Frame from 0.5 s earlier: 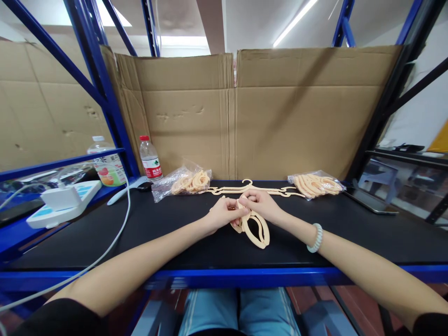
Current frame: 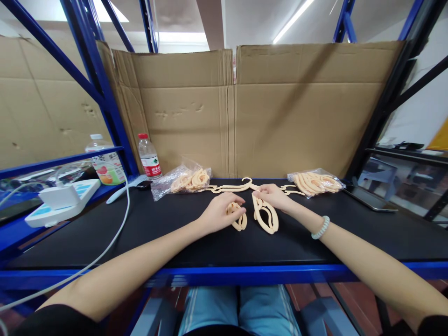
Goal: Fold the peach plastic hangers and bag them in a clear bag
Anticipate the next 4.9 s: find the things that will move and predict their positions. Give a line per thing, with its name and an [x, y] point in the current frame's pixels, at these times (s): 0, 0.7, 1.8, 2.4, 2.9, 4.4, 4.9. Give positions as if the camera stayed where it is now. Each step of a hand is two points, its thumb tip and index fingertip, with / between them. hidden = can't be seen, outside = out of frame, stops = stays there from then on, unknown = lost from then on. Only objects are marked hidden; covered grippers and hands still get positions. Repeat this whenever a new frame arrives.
peach folding hanger: [246, 185] [246, 185] [246, 185] [245, 185] [251, 176] [255, 182] [247, 173]
left hand: [246, 210]/[246, 204] [249, 229]/[249, 208] [223, 191]/[232, 186] [231, 190]/[232, 190] [234, 183]/[234, 183] [223, 179]/[222, 174] [231, 187]/[230, 187]
right hand: [251, 194]/[256, 198] [254, 198]/[255, 200] [253, 190]/[246, 184] [249, 189]/[247, 189] [254, 177]/[250, 175] [258, 182]/[250, 181] [260, 181]/[252, 175]

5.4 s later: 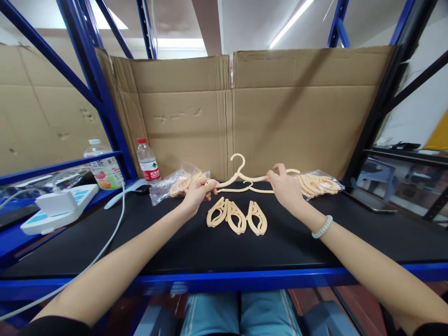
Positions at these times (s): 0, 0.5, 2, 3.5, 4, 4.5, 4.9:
peach folding hanger: [239, 174] [235, 172] [243, 208] [279, 214] stops
left hand: [218, 182]/[218, 186] [216, 182]/[215, 186] [242, 202]/[237, 198] [208, 232]/[227, 206] [213, 233]/[230, 211] [219, 204]/[222, 197] [217, 199]/[219, 194]
right hand: [268, 177]/[269, 179] [266, 181]/[262, 177] [241, 205]/[235, 201] [271, 205]/[266, 201] [268, 207]/[267, 202] [285, 184]/[283, 184] [273, 193]/[269, 190]

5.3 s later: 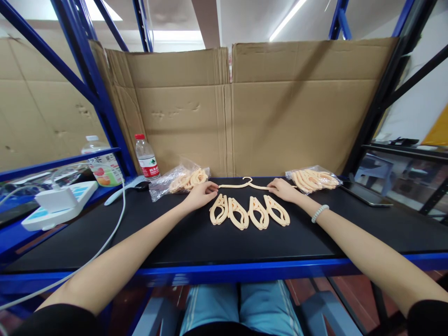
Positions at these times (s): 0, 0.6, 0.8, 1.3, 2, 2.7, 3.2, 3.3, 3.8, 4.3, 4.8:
peach folding hanger: [249, 184] [245, 182] [248, 178] [251, 174] [236, 190] [239, 175] [238, 176] [238, 175] [239, 180] [242, 205] [244, 203]
left hand: [217, 193]/[219, 189] [213, 186]/[210, 184] [213, 185]/[210, 184] [213, 178]/[212, 180] [212, 180]/[202, 165] [222, 189]/[221, 183] [220, 187]/[219, 181] [220, 187]/[219, 182] [215, 178]/[213, 170] [240, 198]/[235, 196] [239, 197]/[236, 192]
right hand: [270, 189]/[267, 190] [279, 180]/[275, 182] [282, 177]/[278, 178] [281, 172]/[276, 173] [265, 182]/[261, 186] [269, 173]/[269, 174] [268, 176]/[267, 178] [268, 176]/[265, 178] [269, 172]/[269, 163] [245, 196]/[239, 184] [248, 193]/[241, 185]

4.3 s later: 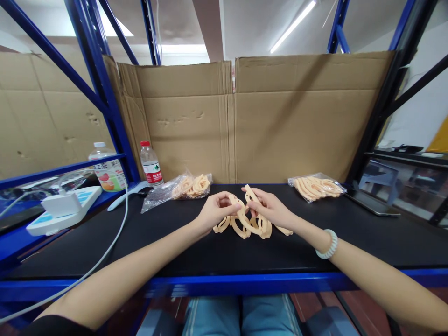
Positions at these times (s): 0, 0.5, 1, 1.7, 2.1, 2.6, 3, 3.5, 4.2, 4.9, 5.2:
peach folding hanger: [221, 220] [221, 220] [221, 220] [221, 220] [221, 220] [221, 220] [220, 216] [219, 213] [222, 189] stops
peach folding hanger: [241, 225] [241, 225] [241, 225] [241, 225] [241, 225] [241, 225] [241, 225] [239, 218] [235, 190] stops
peach folding hanger: [262, 226] [262, 226] [262, 226] [262, 226] [262, 226] [262, 226] [262, 226] [259, 216] [250, 189] stops
peach folding hanger: [282, 225] [282, 225] [282, 225] [282, 225] [282, 225] [282, 225] [282, 225] [276, 211] [262, 188] hidden hidden
peach folding hanger: [245, 213] [247, 210] [247, 217] [257, 212] [291, 210] [298, 214] [298, 217] [295, 213] [276, 190] stops
left hand: [243, 206]/[238, 203] [241, 204]/[239, 199] [243, 204]/[240, 196] [244, 205]/[241, 199] [242, 204]/[240, 200] [241, 206]/[240, 202] [241, 217]/[243, 209] [251, 245]/[248, 218] [243, 203]/[242, 191] [203, 183]/[200, 168] [194, 181]/[196, 169]
right hand: [248, 204]/[242, 190] [250, 201]/[244, 192] [245, 213]/[236, 204] [252, 195]/[249, 197] [280, 199]/[277, 196] [290, 206]/[285, 202] [282, 203]/[278, 198] [259, 231]/[253, 212] [248, 197]/[248, 187] [251, 196]/[252, 196] [250, 196]/[250, 199]

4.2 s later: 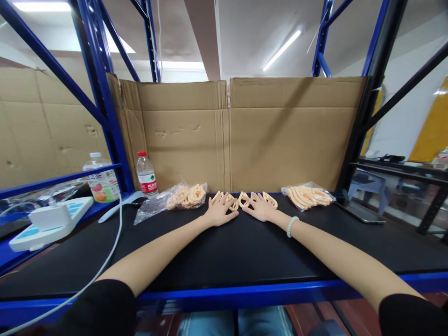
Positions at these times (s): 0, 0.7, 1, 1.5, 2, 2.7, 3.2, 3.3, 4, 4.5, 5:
clear plastic bag: [154, 205] [154, 205] [155, 206] [156, 205] [201, 190] [259, 232] [259, 240] [259, 238] [254, 232] [256, 232] [249, 229]
left hand: [238, 213]/[237, 201] [199, 194]/[197, 179] [190, 191]/[192, 180] [190, 190]/[193, 185] [215, 196]/[221, 197] [228, 250]/[236, 256] [242, 248]/[237, 249] [243, 245]/[240, 246] [238, 238]/[239, 231] [236, 237]/[238, 227] [238, 235]/[236, 232]
right hand: [243, 208]/[243, 197] [246, 207]/[247, 206] [245, 206]/[245, 209] [248, 203]/[247, 207] [259, 188]/[256, 192] [249, 235]/[235, 210] [245, 245]/[234, 226] [244, 246]/[236, 230] [259, 240]/[241, 231] [258, 227]/[246, 222] [257, 228]/[245, 222]

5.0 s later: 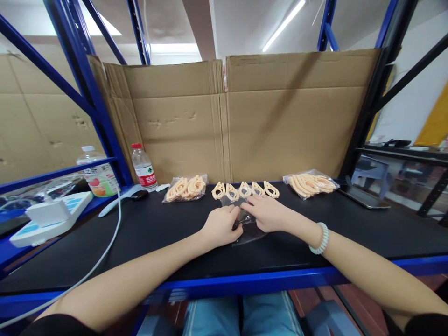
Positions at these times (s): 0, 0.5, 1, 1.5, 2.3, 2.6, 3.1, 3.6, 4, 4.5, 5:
peach folding hanger: [271, 189] [271, 189] [271, 189] [270, 189] [272, 205] [274, 211] [278, 222] [277, 227] [280, 229] [281, 242] [299, 218]
left hand: [239, 225]/[237, 221] [236, 217]/[241, 217] [233, 221]/[238, 216] [234, 221]/[242, 213] [236, 223]/[241, 215] [236, 223]/[242, 216] [238, 223]/[241, 218] [238, 223]/[242, 218] [238, 223]/[241, 218] [239, 223]/[242, 218] [241, 228]/[255, 222]
right hand: [258, 217]/[246, 211] [255, 208]/[249, 207] [246, 209]/[249, 211] [263, 193]/[258, 193] [269, 200]/[267, 200] [275, 205]/[267, 202] [292, 224]/[278, 215] [300, 238]/[288, 237] [304, 242]/[294, 236] [319, 280]/[300, 262] [328, 237]/[319, 227]

